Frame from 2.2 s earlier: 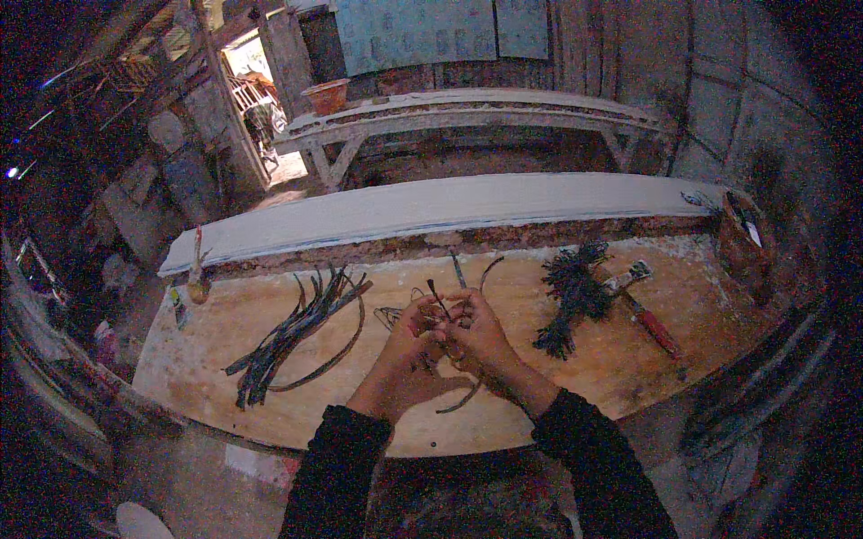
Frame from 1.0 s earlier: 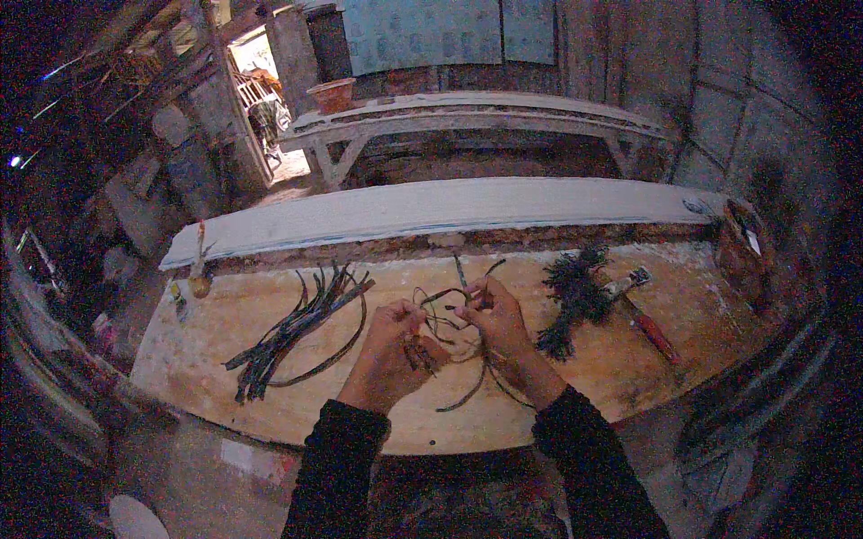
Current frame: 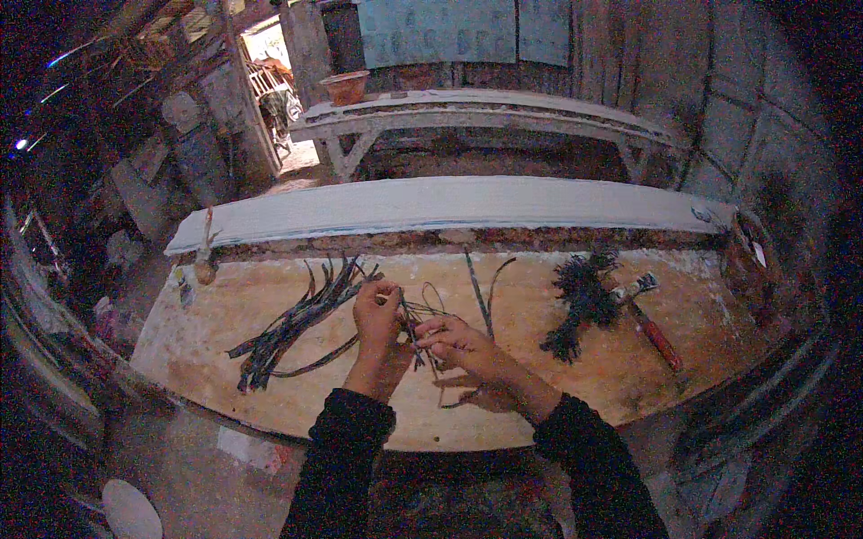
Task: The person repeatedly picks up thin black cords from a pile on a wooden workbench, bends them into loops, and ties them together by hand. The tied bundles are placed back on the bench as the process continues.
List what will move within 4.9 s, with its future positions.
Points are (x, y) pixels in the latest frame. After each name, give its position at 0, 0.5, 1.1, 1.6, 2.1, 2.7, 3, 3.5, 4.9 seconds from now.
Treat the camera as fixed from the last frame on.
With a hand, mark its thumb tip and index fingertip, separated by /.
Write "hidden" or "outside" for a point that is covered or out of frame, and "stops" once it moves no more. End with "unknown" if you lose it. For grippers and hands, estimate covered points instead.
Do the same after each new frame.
thin black cord: (410, 323) (471, 325) (431, 308) (449, 304) (460, 300) (436, 313) (484, 322) stops
left hand: (399, 291)/(395, 289) (461, 326)/(455, 331) (411, 292)/(409, 294) (446, 320)/(443, 316) (437, 306)/(431, 312) (432, 301)/(428, 301) (471, 349)/(469, 343) stops
right hand: (430, 353)/(428, 355) (474, 304)/(474, 294) (461, 322)/(458, 313) (465, 317)/(466, 310) (484, 298)/(483, 290) (456, 337)/(455, 327) (492, 294)/(492, 287) (493, 287)/(496, 284) (489, 291)/(487, 281)

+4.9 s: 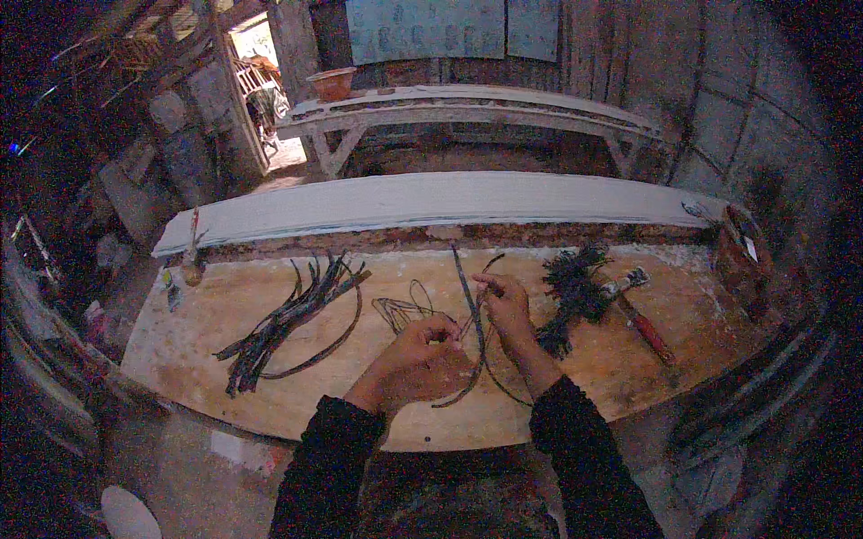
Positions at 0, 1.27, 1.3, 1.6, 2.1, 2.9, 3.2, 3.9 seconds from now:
thin black cord: (471, 318) (444, 298) (447, 296) (471, 317) (462, 302) (439, 296) (466, 317) (460, 298)
left hand: (459, 343)/(455, 339) (425, 311)/(421, 309) (429, 315)/(425, 312) (456, 346)/(451, 347) (440, 316)/(433, 318) (416, 303)/(415, 306) (455, 340)/(453, 341) (444, 318)/(441, 323)
right hand: (480, 288)/(478, 277) (459, 307)/(468, 305) (464, 301)/(473, 299) (478, 289)/(479, 284) (484, 285)/(491, 285) (458, 310)/(466, 306) (472, 292)/(477, 285) (481, 290)/(485, 290)

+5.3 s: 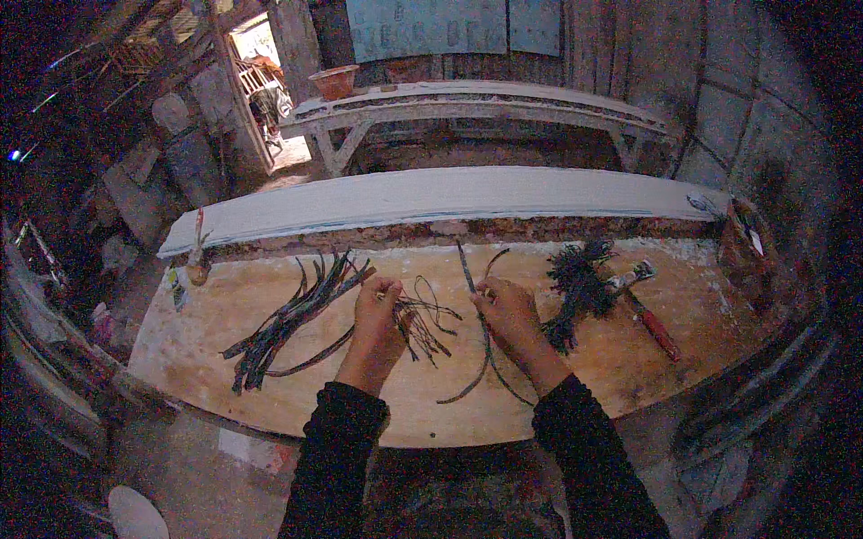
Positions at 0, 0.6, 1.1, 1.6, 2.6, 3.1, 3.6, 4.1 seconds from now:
thin black cord: (484, 327) (489, 325) (489, 324) (473, 312) (434, 285) (428, 277) (454, 216) (459, 256)
left hand: (397, 285)/(394, 277) (424, 301)/(426, 295) (430, 307)/(432, 291) (424, 314)/(431, 302) (368, 290)/(370, 280) (353, 277)/(350, 269) (405, 292)/(408, 291) (451, 313)/(459, 311)
right hand: (471, 305)/(480, 299) (482, 307)/(490, 300) (482, 309)/(488, 295) (462, 309)/(465, 303) (480, 273)/(489, 295) (498, 285)/(493, 289) (489, 288)/(486, 282) (459, 310)/(460, 311)

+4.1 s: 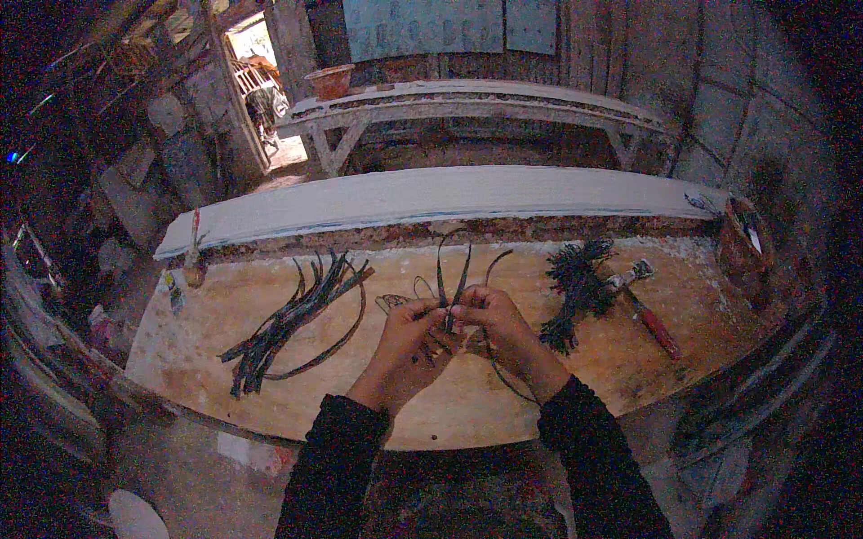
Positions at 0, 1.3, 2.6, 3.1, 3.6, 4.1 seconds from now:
thin black cord: (453, 256) (457, 263) (405, 283) (404, 279) (436, 276) (449, 302)
left hand: (446, 312)/(455, 310) (453, 319)/(457, 312) (431, 303)/(433, 305) (429, 303)/(426, 301) (441, 309)/(429, 304) (439, 315)/(426, 304)
right hand: (454, 310)/(456, 310) (450, 312)/(454, 306) (450, 317)/(450, 314) (446, 317)/(445, 317) (453, 307)/(453, 307) (440, 342)/(433, 323)

